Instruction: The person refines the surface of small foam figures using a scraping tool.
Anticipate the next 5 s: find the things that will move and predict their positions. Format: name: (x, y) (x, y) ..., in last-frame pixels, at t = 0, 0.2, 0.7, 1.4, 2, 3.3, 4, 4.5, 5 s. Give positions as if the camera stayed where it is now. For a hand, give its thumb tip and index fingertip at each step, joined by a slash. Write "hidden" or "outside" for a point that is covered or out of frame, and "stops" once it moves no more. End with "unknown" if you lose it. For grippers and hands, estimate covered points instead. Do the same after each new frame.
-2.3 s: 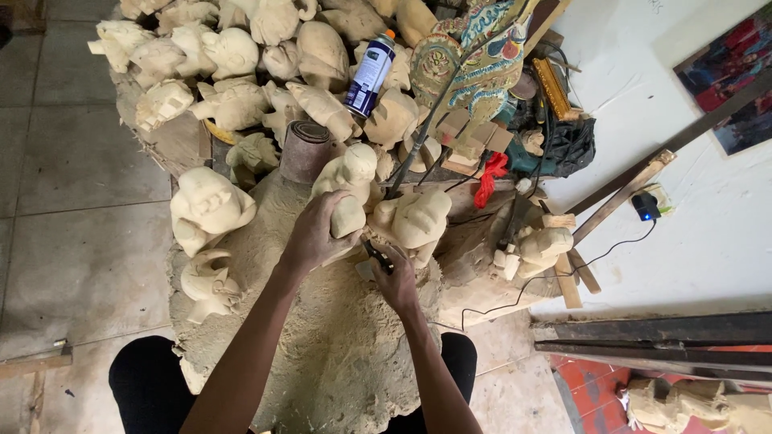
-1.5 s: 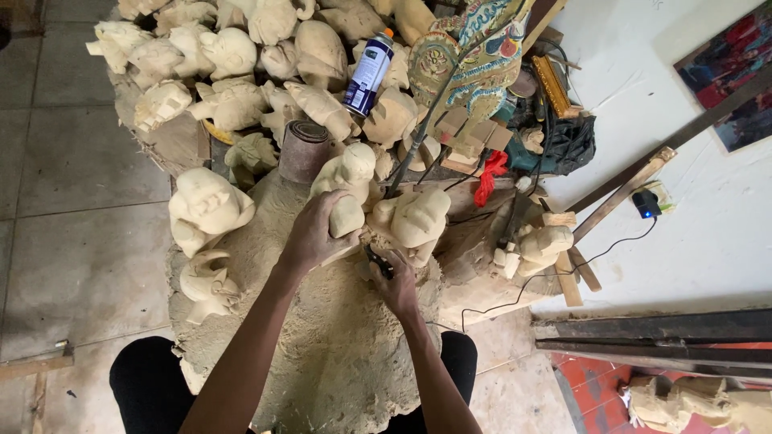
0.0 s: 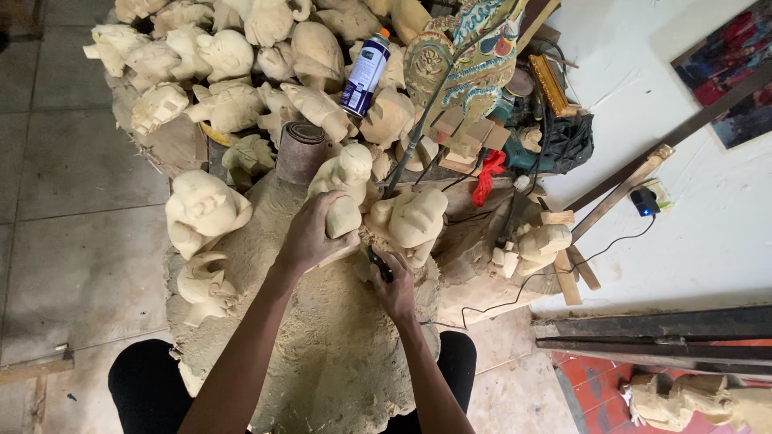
left hand: (353, 237)/(342, 195) (350, 238)/(346, 193) (360, 237)/(355, 199) (355, 223)/(355, 199) (356, 222)/(355, 198) (349, 218)/(350, 196) (351, 219)/(352, 195) (348, 218)/(351, 193) (353, 223)/(353, 199)

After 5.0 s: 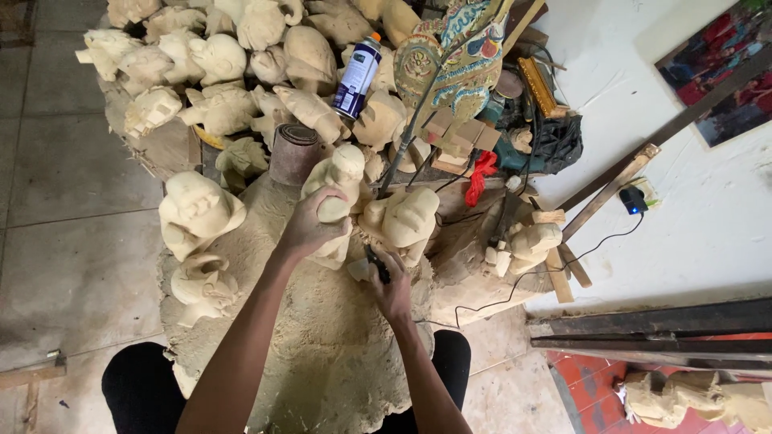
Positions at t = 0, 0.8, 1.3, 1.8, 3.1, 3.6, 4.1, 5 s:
black corded rotary carving tool: (379, 266) (357, 253) (352, 249) (351, 243) (353, 254) stops
left hand: (348, 226)/(348, 202) (339, 222)/(328, 199) (339, 220)/(324, 197) (338, 217)/(323, 195) (343, 218)/(327, 196) (342, 217)/(328, 195) (340, 215)/(325, 194) (337, 211)/(321, 191)
right hand: (370, 265)/(370, 248) (358, 250)/(355, 243) (352, 247)/(348, 240) (350, 246)/(349, 233) (345, 258)/(354, 235) (345, 261)/(351, 238) (345, 264)/(351, 243) (348, 260)/(356, 238)

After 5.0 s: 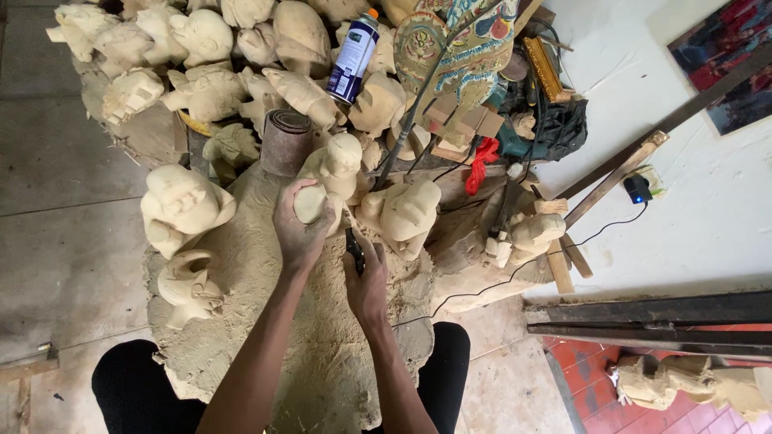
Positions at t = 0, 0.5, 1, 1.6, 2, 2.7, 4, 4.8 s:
right hand: (346, 255)/(354, 231) (339, 259)/(345, 238) (333, 258)/(341, 238) (337, 258)/(343, 240) (337, 256)/(343, 240) (332, 250)/(341, 237) (331, 247)/(341, 230) (336, 256)/(345, 237)

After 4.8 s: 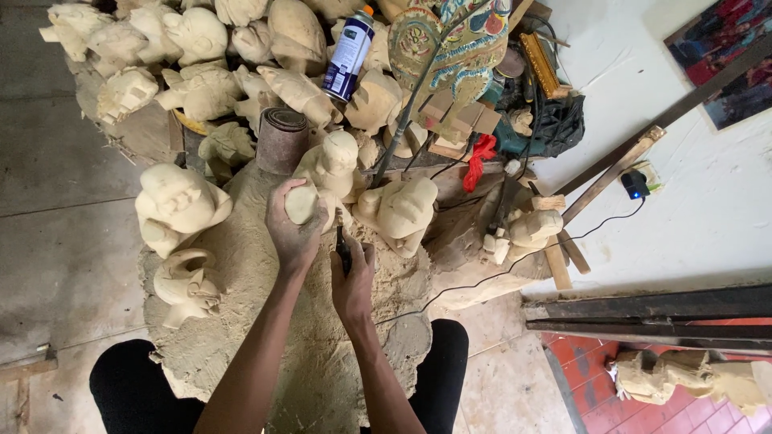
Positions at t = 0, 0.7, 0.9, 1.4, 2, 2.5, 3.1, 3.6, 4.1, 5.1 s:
black corded rotary carving tool: (343, 251) (344, 234) (343, 242) (344, 249) (351, 250) (347, 244) (348, 241) (349, 238) (346, 237) (346, 243)
right hand: (332, 255)/(342, 236) (334, 240)/(342, 218) (330, 246)/(339, 227) (331, 254)/(341, 234) (341, 253)/(348, 235) (337, 249)/(344, 231) (337, 244)/(345, 223) (338, 240)/(347, 221) (335, 242)/(344, 219) (335, 248)/(343, 227)

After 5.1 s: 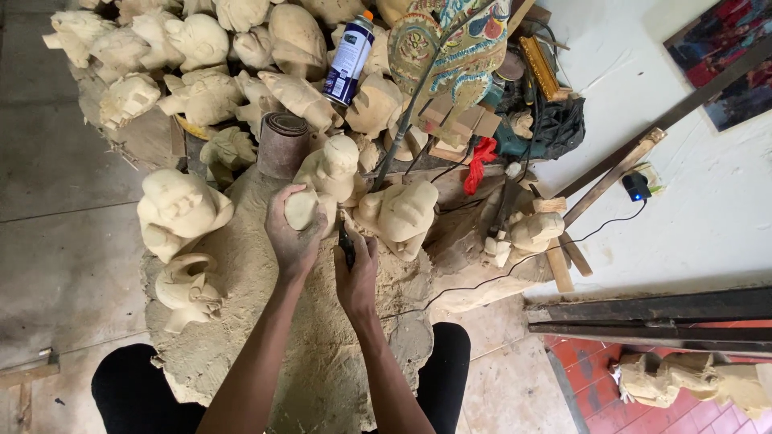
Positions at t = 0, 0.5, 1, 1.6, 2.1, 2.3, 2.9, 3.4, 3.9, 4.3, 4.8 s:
black corded rotary carving tool: (346, 245) (341, 245) (342, 238) (342, 252) (343, 238) (343, 249) (348, 257) (350, 256) (350, 263) stops
right hand: (335, 250)/(342, 229) (330, 250)/(338, 235) (333, 244)/(341, 224) (333, 256)/(337, 238) (335, 243)/(343, 222) (333, 255)/(340, 235) (341, 260)/(347, 238) (343, 259)/(346, 246) (340, 267)/(345, 246) (346, 264)/(353, 245) (348, 266)/(354, 245)

